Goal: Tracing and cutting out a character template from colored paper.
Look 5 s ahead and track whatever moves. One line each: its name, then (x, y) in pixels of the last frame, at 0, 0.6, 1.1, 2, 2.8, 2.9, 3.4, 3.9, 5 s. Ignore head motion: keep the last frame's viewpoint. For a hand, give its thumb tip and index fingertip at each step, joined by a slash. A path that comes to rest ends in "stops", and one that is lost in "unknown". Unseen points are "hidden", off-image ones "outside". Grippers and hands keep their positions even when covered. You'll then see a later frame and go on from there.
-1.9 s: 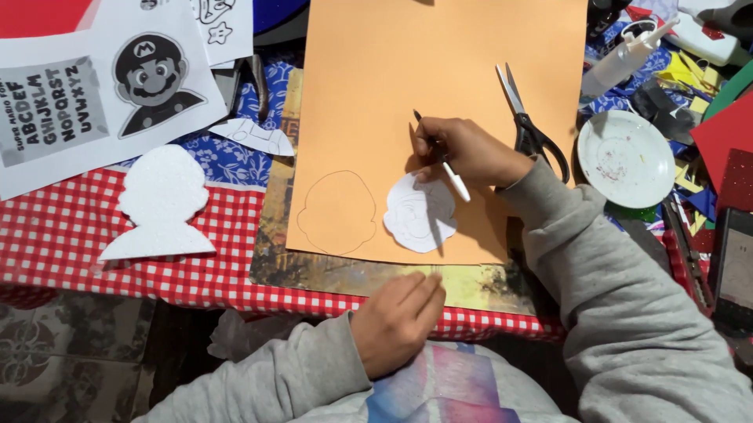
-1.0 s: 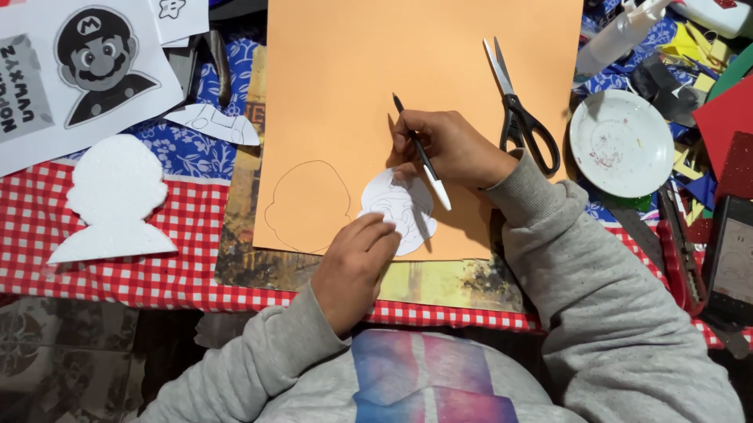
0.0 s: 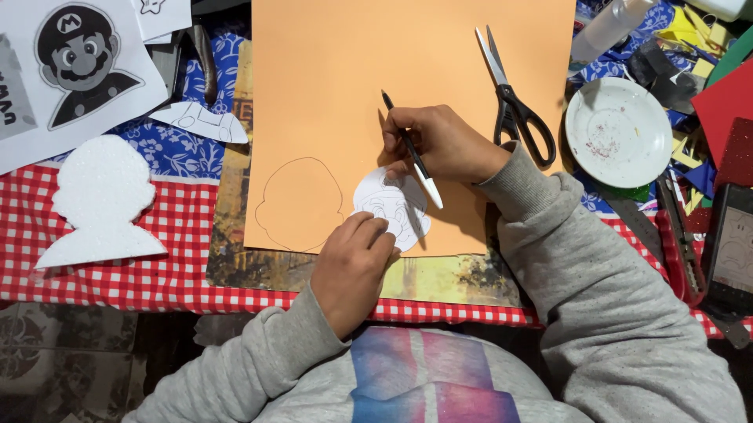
black pen with white cap: (412, 149) (409, 151) (410, 151) (410, 150) (404, 159) (403, 160) (403, 161) (402, 162) (405, 157)
left hand: (395, 253)/(391, 239) (390, 249)/(399, 214) (392, 252)/(398, 217) (408, 246)/(403, 224) (416, 257)/(409, 235) (417, 258)/(409, 240) (414, 256)/(408, 231) (412, 256)/(407, 233) (405, 251)/(400, 242)
right hand: (387, 175)/(395, 148) (386, 177)/(393, 148) (385, 176)/(391, 147) (386, 169)/(396, 145) (377, 197)/(371, 195) (376, 198)/(370, 196) (377, 201)/(370, 198) (374, 200)/(369, 198) (372, 190)/(368, 183)

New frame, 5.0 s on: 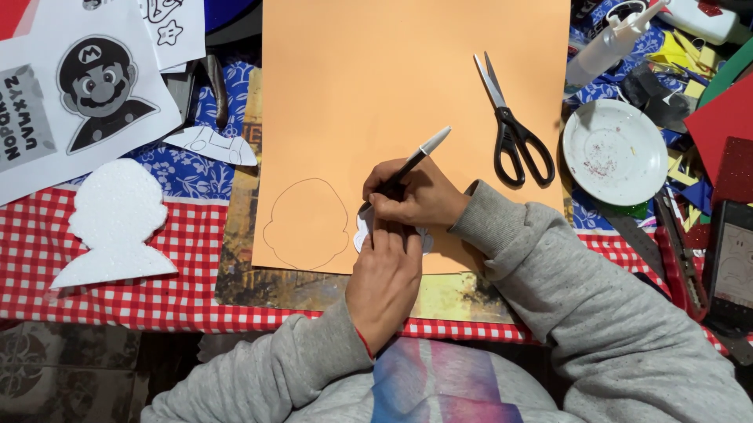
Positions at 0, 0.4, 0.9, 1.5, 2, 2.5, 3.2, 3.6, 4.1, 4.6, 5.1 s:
black pen with white cap: (405, 169) (405, 167) (408, 163) (411, 166) (417, 167) (428, 171) (445, 179) (454, 190) (467, 208) (477, 229) (483, 239)
left hand: (405, 262)/(401, 252) (403, 260)/(399, 232) (399, 259)/(398, 244) (395, 253)/(395, 238) (395, 248)/(394, 224) (391, 246)/(390, 220) (391, 248)/(391, 221) (395, 250)/(394, 209) (395, 247)/(401, 212) (406, 246)/(408, 219) (406, 247)/(410, 218)
right hand: (373, 202)/(370, 195) (374, 196)/(372, 193) (376, 190)/(375, 188) (378, 193)/(375, 189) (382, 189)/(380, 186) (393, 188)/(391, 184) (405, 191)/(405, 186) (415, 198)/(413, 193) (427, 212)/(426, 206) (436, 226)/(435, 219) (442, 236)/(441, 230)

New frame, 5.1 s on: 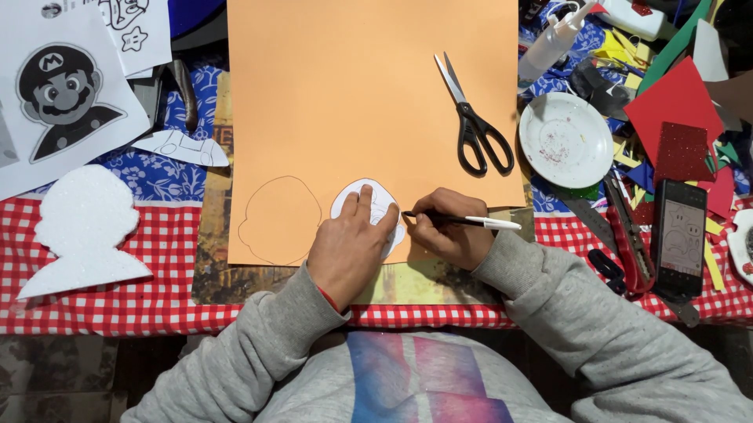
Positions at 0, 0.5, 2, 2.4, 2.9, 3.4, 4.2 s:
black pen with white cap: (461, 220) (459, 229) (473, 197) (463, 206) (462, 208) (471, 205) (464, 209)

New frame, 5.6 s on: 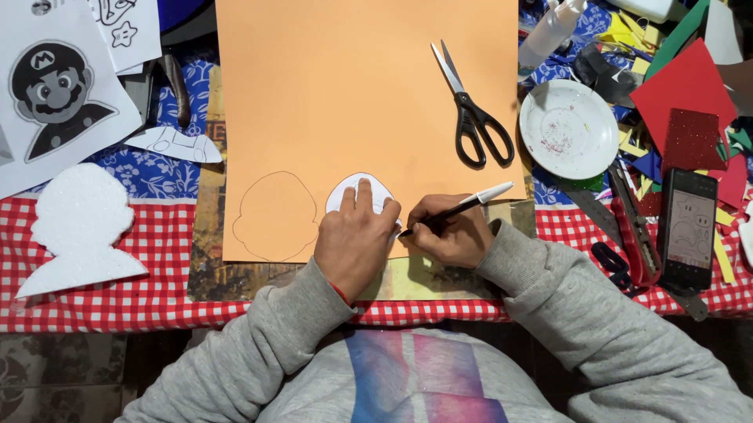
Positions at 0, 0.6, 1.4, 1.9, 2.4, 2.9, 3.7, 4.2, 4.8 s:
black pen with white cap: (455, 210) (455, 211) (459, 229) (445, 237) (440, 240) (442, 238) (456, 226) (467, 214) (460, 219)
left hand: (396, 226)/(387, 204) (393, 225)/(385, 207) (378, 236)/(386, 206) (375, 237)/(388, 208) stops
right hand: (418, 230)/(414, 226) (418, 227)/(416, 225) (413, 248)/(410, 244) (402, 255)/(398, 249) (398, 257)/(396, 251) (401, 256)/(396, 250) (411, 244)/(410, 240) (421, 229)/(420, 230) (417, 236)/(415, 236)

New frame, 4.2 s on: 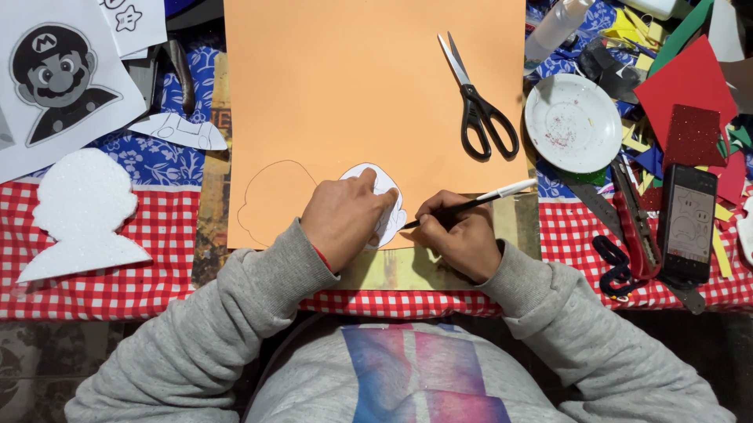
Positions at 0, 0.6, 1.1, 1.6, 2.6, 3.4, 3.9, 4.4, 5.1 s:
black pen with white cap: (468, 206) (460, 210) (464, 206) (433, 265) (439, 228) (415, 216) stops
left hand: (373, 222)/(391, 195) (371, 223)/(390, 193) (373, 222)/(391, 195) (375, 239)/(384, 205) (357, 228)/(361, 215) (355, 225)/(353, 219) (357, 223)/(357, 216) (358, 223)/(351, 211) (358, 222)/(350, 211)
right hand: (422, 220)/(420, 220) (417, 227)/(415, 226) (422, 219)/(419, 221) (409, 246)/(400, 233) (394, 255)/(381, 252) (379, 240)/(365, 234) stops

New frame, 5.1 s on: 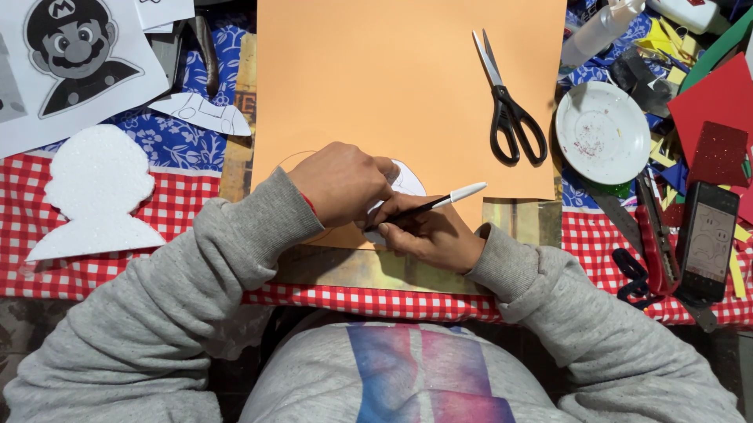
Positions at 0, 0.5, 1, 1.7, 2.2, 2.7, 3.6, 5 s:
black pen with white cap: (425, 208) (424, 206) (424, 204) (429, 203) (430, 202) (449, 212) (417, 213) (391, 179)
left hand: (369, 212)/(362, 200) (366, 218)/(362, 205) (361, 216)/(363, 210) (360, 216)/(382, 203) (368, 213)/(380, 205) (367, 214)/(385, 204) (404, 284)/(406, 243) (406, 296)/(407, 265)
right hand: (388, 232)/(376, 225) (387, 236)/(379, 231) (392, 236)/(385, 232) (402, 238)/(397, 235) (406, 238)/(403, 235) (435, 206)/(418, 191) (413, 220)/(401, 202) (367, 220)/(365, 220)

